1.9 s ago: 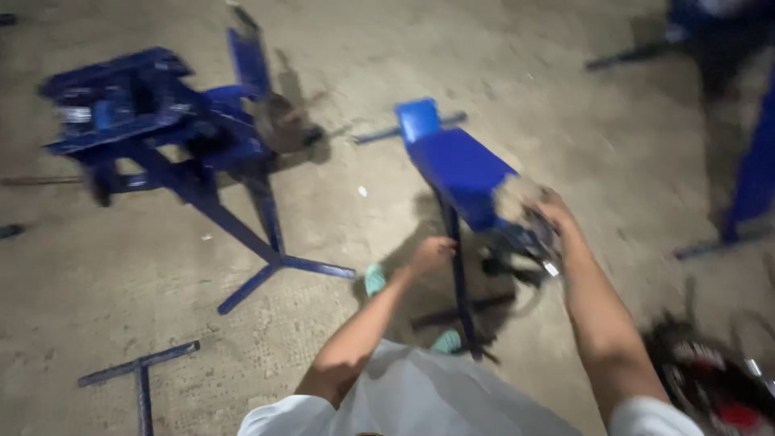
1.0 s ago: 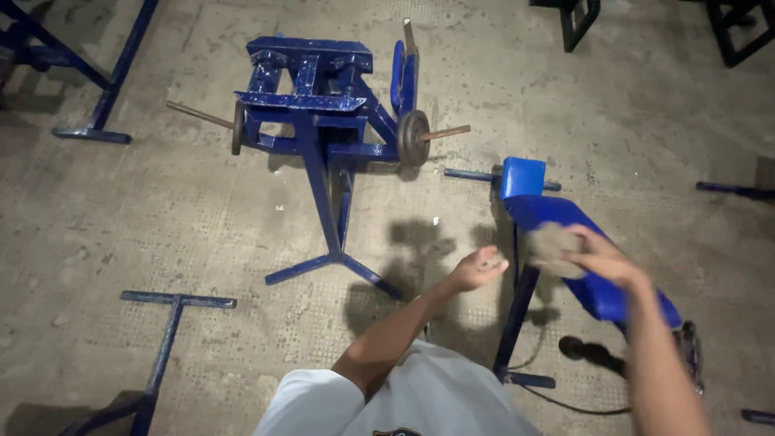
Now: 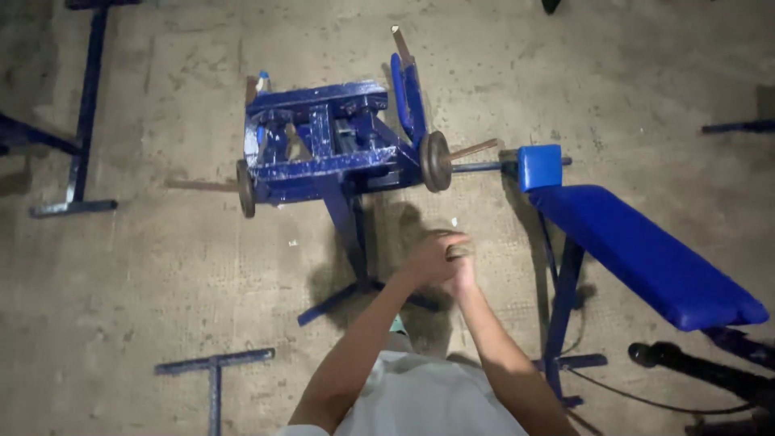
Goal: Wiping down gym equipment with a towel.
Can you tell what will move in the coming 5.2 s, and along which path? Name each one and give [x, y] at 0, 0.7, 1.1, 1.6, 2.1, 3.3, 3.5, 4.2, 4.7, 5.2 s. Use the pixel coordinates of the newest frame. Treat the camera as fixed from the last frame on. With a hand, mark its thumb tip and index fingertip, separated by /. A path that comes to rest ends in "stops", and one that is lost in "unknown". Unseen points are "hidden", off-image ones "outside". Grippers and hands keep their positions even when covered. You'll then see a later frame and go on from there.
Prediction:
beige towel: [458, 252] [463, 193] [418, 197] [426, 187] [424, 192] [336, 175] [331, 164] [349, 168] stops
black weight plate: [246, 189] [246, 189] [246, 189] [246, 189] [246, 189] [246, 189] [246, 189] [246, 189] [237, 190] [207, 173]
left hand: [462, 254]/[467, 230] [413, 147]/[415, 135] [405, 165]/[406, 162] [402, 166]/[401, 165] [399, 149]/[396, 141] [187, 219]/[194, 215] [175, 212]/[182, 210] [220, 144]/[223, 143] [229, 156]/[237, 165] [218, 148]/[232, 167]
right hand: [460, 239]/[438, 238] [463, 195]/[450, 193] [403, 180]/[418, 172] [412, 173]/[417, 160] [420, 188]/[422, 192] [264, 189]/[261, 166] [258, 179]/[256, 154] [196, 171]/[200, 166] [239, 198]/[258, 208] [201, 175]/[215, 180]

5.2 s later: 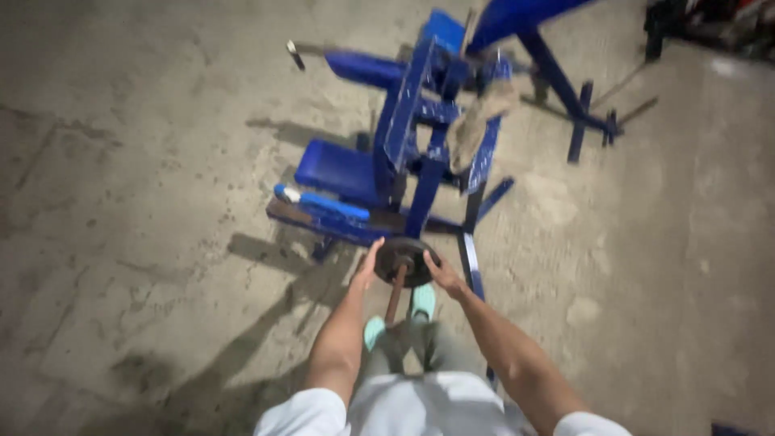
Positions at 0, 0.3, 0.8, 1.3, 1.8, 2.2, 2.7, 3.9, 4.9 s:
black weight plate: [403, 262] [397, 295] [400, 328] [480, 305] [593, 266] [636, 228] [685, 112] outside outside
left hand: [382, 238]/[388, 246] [374, 271]/[374, 281] [372, 298]/[379, 302] [461, 275]/[451, 289] [589, 228]/[563, 245] [629, 189]/[601, 207] [665, 86]/[636, 106] outside outside
right hand: [424, 253]/[418, 254] [421, 286]/[417, 294] [425, 315]/[428, 320] [514, 286]/[505, 301] [634, 254]/[616, 274] [690, 225]/[660, 229] [739, 91]/[722, 99] outside outside

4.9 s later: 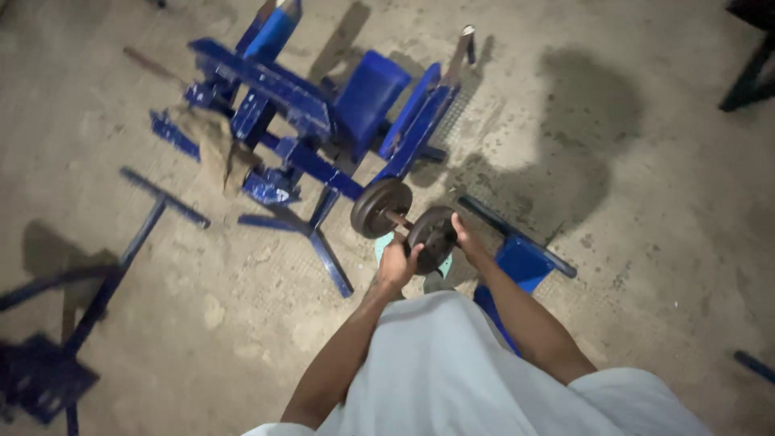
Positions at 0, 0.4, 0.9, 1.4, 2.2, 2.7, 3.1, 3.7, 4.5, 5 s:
black weight plate: [432, 239] [414, 221] [409, 217] [408, 218] [399, 211] stops
left hand: [420, 246]/[406, 240] [406, 233]/[391, 227] [402, 232]/[387, 229] [397, 224]/[370, 215] [373, 221]/[367, 226] [248, 255]/[239, 244] [144, 250]/[143, 241] [56, 133]/[72, 130] [55, 10]/[84, 18] outside
right hand: [456, 215]/[443, 216] [435, 205]/[419, 215] [429, 201]/[420, 204] [430, 204]/[423, 208] [392, 201]/[404, 186] [271, 242]/[277, 221] [211, 201]/[215, 189] [91, 120]/[101, 116] [94, 19]/[106, 19] outside

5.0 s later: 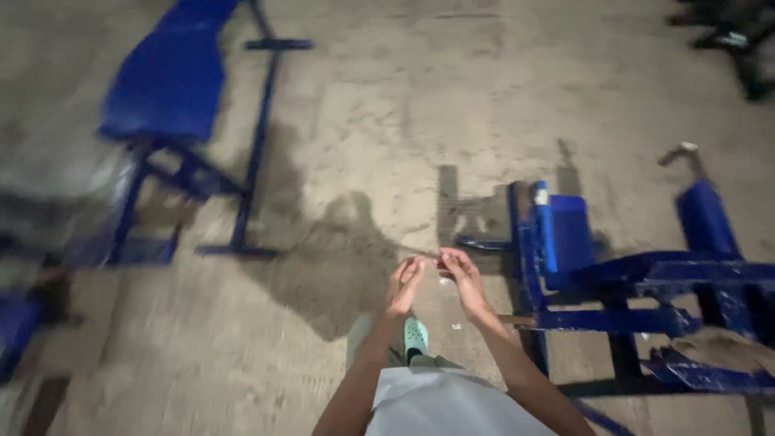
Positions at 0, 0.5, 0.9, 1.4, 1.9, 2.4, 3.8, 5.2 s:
beige towel: [727, 351] [727, 351] [727, 351] [727, 351] [727, 351] [727, 351] [522, 253] [476, 257]
machine lever arm with bright blue pad: [536, 233] [536, 233] [536, 233] [536, 233] [536, 233] [540, 232] [569, 215] [532, 200]
left hand: [421, 264]/[421, 258] [451, 207]/[456, 208] [479, 197]/[482, 206] [522, 186]/[518, 197] [534, 189]/[524, 198] [532, 186]/[531, 184] [545, 202]/[554, 187] [548, 160]/[528, 183]
right hand: [448, 254]/[442, 248] [506, 245]/[500, 240] [494, 243]/[492, 236] [522, 227]/[518, 228] [522, 256]/[510, 271] [532, 291]/[525, 287] [540, 253]/[536, 247] [493, 267]/[499, 258]

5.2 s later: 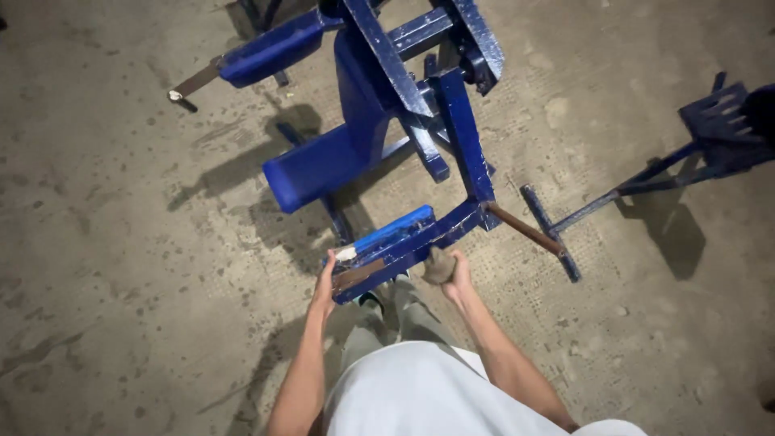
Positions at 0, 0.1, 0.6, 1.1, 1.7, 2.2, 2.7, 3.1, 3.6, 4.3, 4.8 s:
beige towel: [440, 265] [447, 276] hidden hidden [465, 252] [408, 127] [371, 116] [302, 72] [254, 51] [191, 33] [224, 36]
machine lever arm with bright blue pad: [385, 248] [384, 250] [409, 269] [399, 279] [393, 297] [311, 173] [242, 76] [219, 53] [214, 39] outside outside
left hand: [329, 251]/[349, 255] [333, 253]/[355, 260] [346, 275]/[358, 271] [306, 288]/[343, 278] [248, 351]/[246, 300] [198, 181]/[206, 193] [101, 37]/[135, 68] [97, 23]/[107, 60] [117, 13]/[132, 39] [144, 22]/outside [175, 17]/[169, 4]
right hand: [453, 249]/[436, 247] [461, 261]/[442, 260] [492, 232]/[462, 225] [479, 240]/[461, 234] [509, 219]/[467, 233] [390, 131]/[427, 87] [342, 123]/[374, 79] [266, 76]/[291, 21] [220, 46]/[241, 9] [181, 22]/outside [246, 35]/outside

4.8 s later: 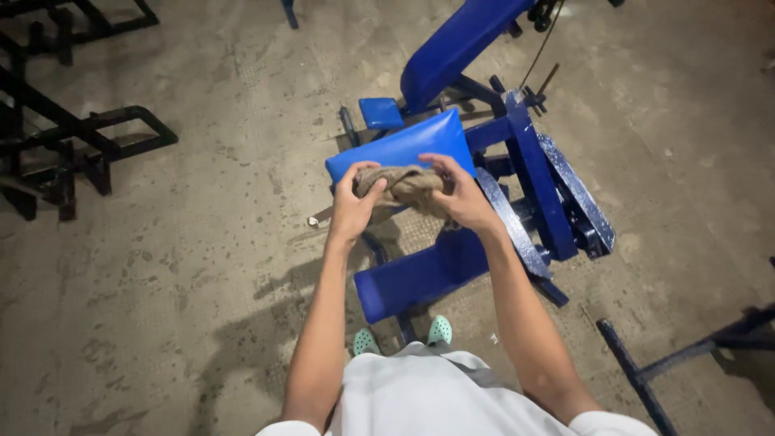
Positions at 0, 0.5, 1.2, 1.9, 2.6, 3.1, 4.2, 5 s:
beige towel: [406, 189] [417, 212] [458, 175] [420, 167] [423, 182] [404, 188] [402, 184] [394, 170]
left hand: [386, 180]/[379, 170] [408, 212]/[387, 204] [414, 176]/[414, 164] [409, 191]/[400, 172] [402, 191]/[387, 171] [399, 209]/[382, 185] [403, 231]/[386, 209] [383, 178]/[361, 156]
right hand: [432, 194]/[421, 161] [438, 182]/[426, 169] [469, 121]/[466, 103] [439, 166]/[441, 150] [409, 186]/[406, 164] [405, 204]/[398, 178] [409, 218]/[408, 190] [387, 173]/[384, 147]

